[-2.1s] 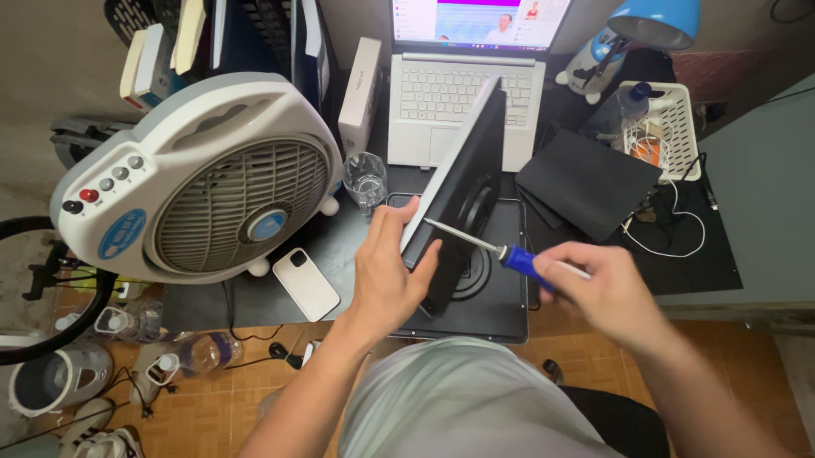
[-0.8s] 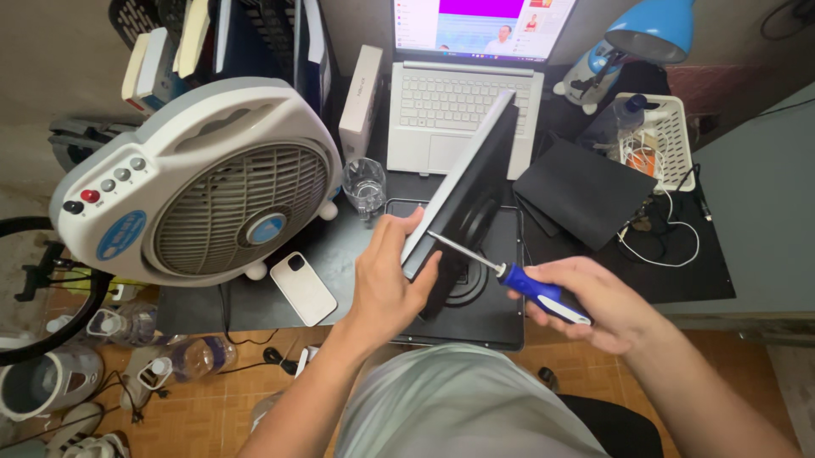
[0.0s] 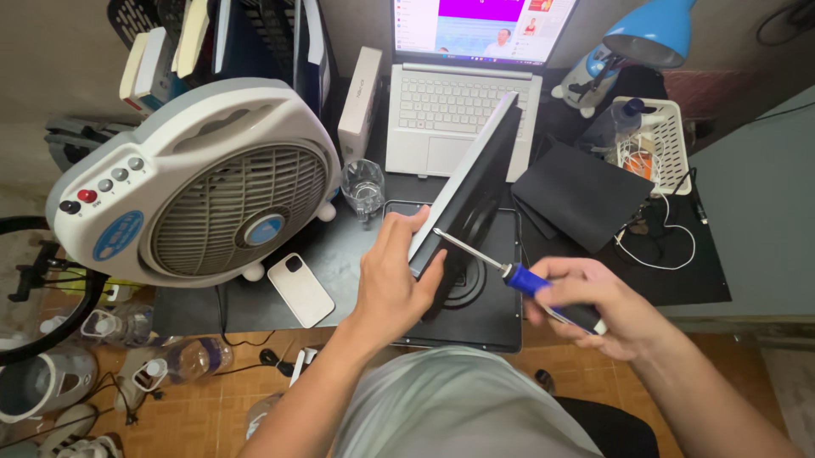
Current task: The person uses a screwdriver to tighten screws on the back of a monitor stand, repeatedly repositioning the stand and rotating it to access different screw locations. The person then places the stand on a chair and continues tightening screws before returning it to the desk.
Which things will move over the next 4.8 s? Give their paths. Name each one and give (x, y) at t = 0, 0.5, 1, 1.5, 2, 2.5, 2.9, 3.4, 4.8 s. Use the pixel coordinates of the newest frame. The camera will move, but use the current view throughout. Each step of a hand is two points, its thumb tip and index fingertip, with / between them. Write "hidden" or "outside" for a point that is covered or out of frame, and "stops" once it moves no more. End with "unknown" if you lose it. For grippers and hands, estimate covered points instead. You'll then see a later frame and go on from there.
blue-handled screwdriver: (514, 275) (513, 277) (510, 265) (508, 263) (503, 267) (498, 265) (526, 249) (563, 180) (601, 295)
white-framed square wall clock with black back: (470, 205) (470, 204) (467, 199) (465, 202) (463, 202) (460, 201) (453, 203) (452, 232) (442, 215)
left hand: (439, 255)/(425, 210) (438, 255)/(424, 212) (435, 249)/(419, 208) (434, 250)/(417, 210) (433, 252)/(416, 209) (427, 252)/(414, 207) (415, 246)/(402, 204) (390, 266)/(393, 220) (481, 174)/(457, 141)
right hand: (544, 295)/(527, 293) (534, 283)/(526, 296) (530, 289)/(540, 262) (525, 286)/(538, 261) (519, 286)/(524, 275) (511, 283)/(510, 279) (539, 266)/(539, 264) (535, 203)/(551, 193) (599, 299)/(612, 310)

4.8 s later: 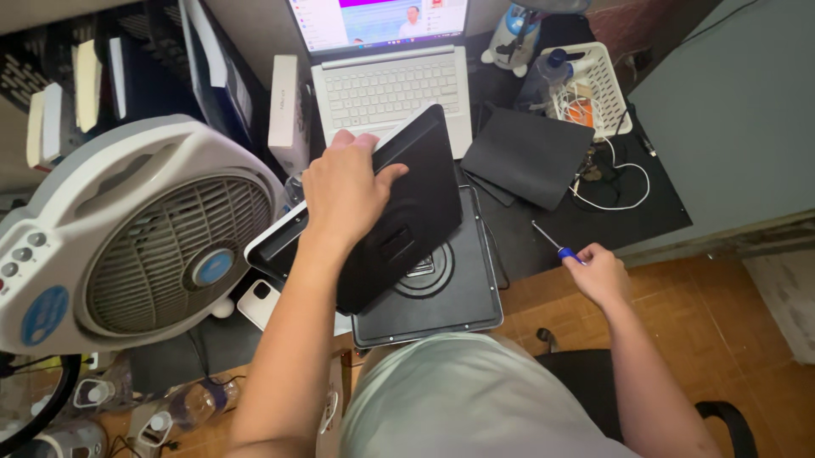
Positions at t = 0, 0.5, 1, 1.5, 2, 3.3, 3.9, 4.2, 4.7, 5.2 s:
blue-handled screwdriver: (565, 253) (557, 235) (529, 227) (506, 225) (516, 219) (515, 219) (519, 204) (511, 210) (508, 212) (501, 225)
left hand: (403, 170)/(373, 142) (391, 179)/(374, 134) (426, 215)/(427, 176) (426, 212)/(429, 197) (421, 213)/(421, 205) (431, 224)/(436, 210) (412, 206)/(398, 165) (413, 207)/(397, 169) (412, 209)/(398, 171) (417, 213)/(402, 177)
right hand: (564, 257)/(579, 264) (563, 244)/(567, 243) (546, 237)/(536, 229) (523, 234)/(515, 228) (533, 236)/(532, 219) (533, 239)/(536, 207) (532, 226)/(542, 197) (526, 231)/(533, 202) (521, 234)/(529, 207) (517, 243)/(523, 227)

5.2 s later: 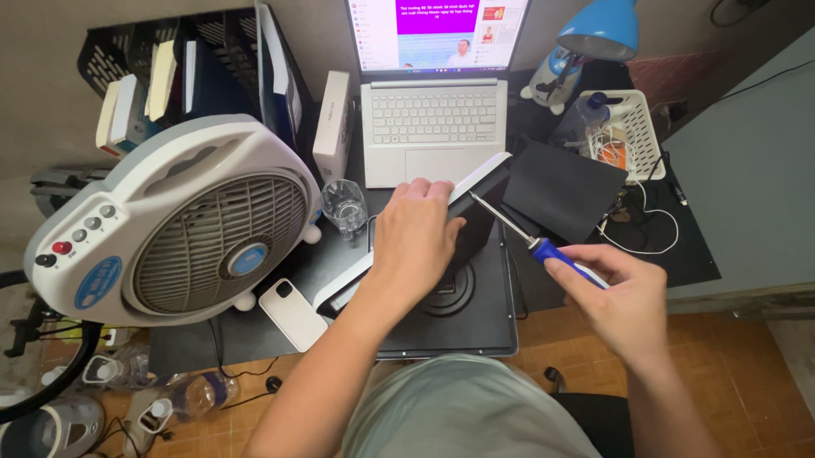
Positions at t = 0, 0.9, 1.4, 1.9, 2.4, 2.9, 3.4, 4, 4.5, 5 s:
right hand: (552, 266)/(558, 252) (554, 276)/(549, 265) (559, 283)/(560, 267) (559, 280)/(565, 257) (558, 281)/(560, 264) (555, 276)/(555, 263) (553, 274)/(560, 260) (550, 273)/(548, 263) (550, 274)/(548, 266) (544, 274)/(560, 252)

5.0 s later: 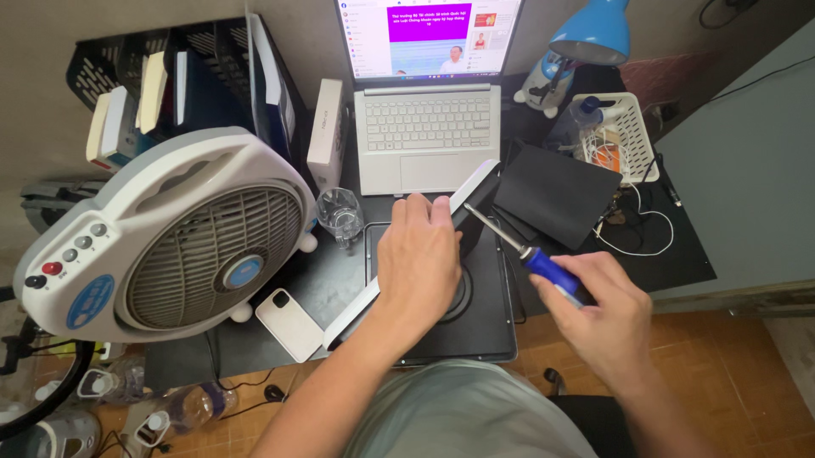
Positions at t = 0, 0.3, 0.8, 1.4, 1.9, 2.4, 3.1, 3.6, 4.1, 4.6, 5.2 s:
blue-handled screwdriver: (531, 257) (522, 265) (526, 257) (529, 256) (525, 266) (518, 261) (575, 261) (619, 243) (632, 260) (622, 306) (589, 329)
white-framed square wall clock with black back: (415, 252) (415, 252) (415, 250) (415, 251) (416, 254) (411, 253) (417, 254) (482, 247) (494, 278) (471, 315) (487, 325)
left hand: (456, 237)/(442, 202) (455, 237)/(442, 204) (456, 232)/(443, 199) (457, 236)/(445, 200) (460, 239)/(447, 207) (453, 235)/(440, 202) (450, 236)/(421, 216) (495, 245)/(476, 214) (500, 286)/(484, 249) (469, 327)/(462, 280) (308, 359)/(306, 353)
right hand: (541, 280)/(556, 257) (540, 275)/(525, 290) (531, 278)/(542, 263) (524, 277)/(529, 270) (519, 286)/(524, 280) (514, 273)/(512, 289) (550, 271)/(556, 275) (569, 263)/(589, 234) (567, 290)/(599, 253) (550, 327)/(584, 301) (523, 339)/(564, 337)

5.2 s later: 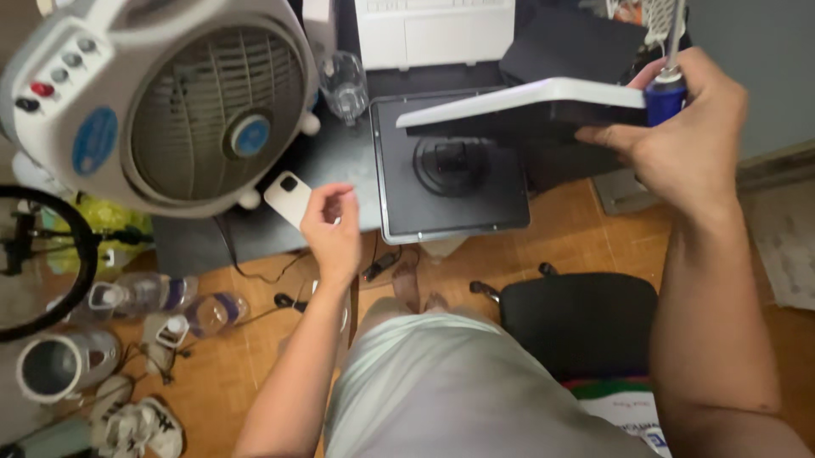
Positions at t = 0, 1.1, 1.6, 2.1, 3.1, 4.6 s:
blue-handled screwdriver: (666, 87) outside outside outside outside outside
white-framed square wall clock with black back: (548, 112) outside outside outside outside outside
flat white printed cardboard box with handles: (620, 413) (620, 413) (696, 399) (691, 358) (666, 359) (673, 362)
left hand: (349, 195)/(347, 189) (628, 346)/(630, 346) outside (638, 351)/(655, 347) (588, 350)/(610, 372) (608, 360)/(614, 371)
right hand: (586, 123)/(636, 102) outside outside outside outside outside

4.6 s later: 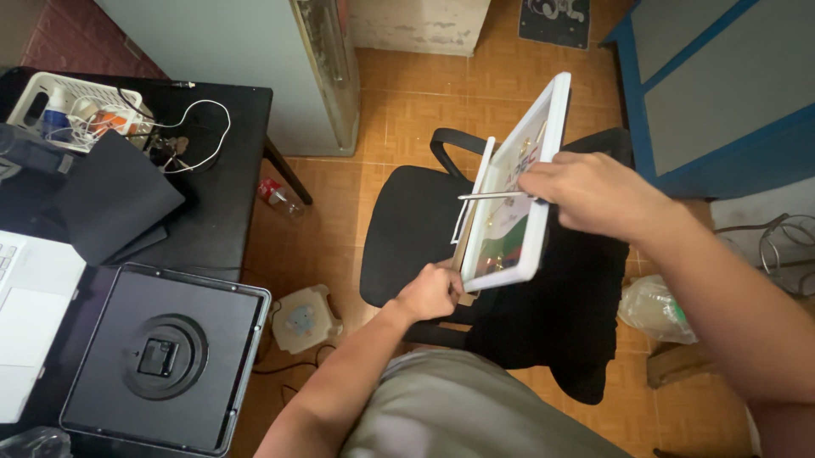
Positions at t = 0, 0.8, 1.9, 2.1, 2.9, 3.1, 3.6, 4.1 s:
blue-handled screwdriver: (520, 193) (478, 222) (517, 220) (517, 219) (511, 188) (516, 190) (523, 194) (514, 217)
white-framed square wall clock with black back: (516, 197) (487, 210) hidden hidden hidden hidden hidden hidden
flat white printed cardboard box with handles: (474, 214) (475, 213) (491, 215) (493, 215) (486, 218) (488, 218) (484, 215) (481, 209)
left hand: (450, 294)/(461, 293) (473, 269)/(460, 278) (482, 296)/(475, 235) (483, 291)/(471, 234) (477, 286)/(480, 243) (474, 293)/(481, 245) (452, 295)/(473, 239) (453, 293)/(471, 232)
right hand: (562, 201)/(542, 192) (495, 228)/(476, 221) (497, 222)/(506, 223) (497, 219)/(505, 221) (501, 191)/(500, 176) (500, 192)/(499, 177) (498, 195)/(508, 174) (491, 214)/(495, 210)

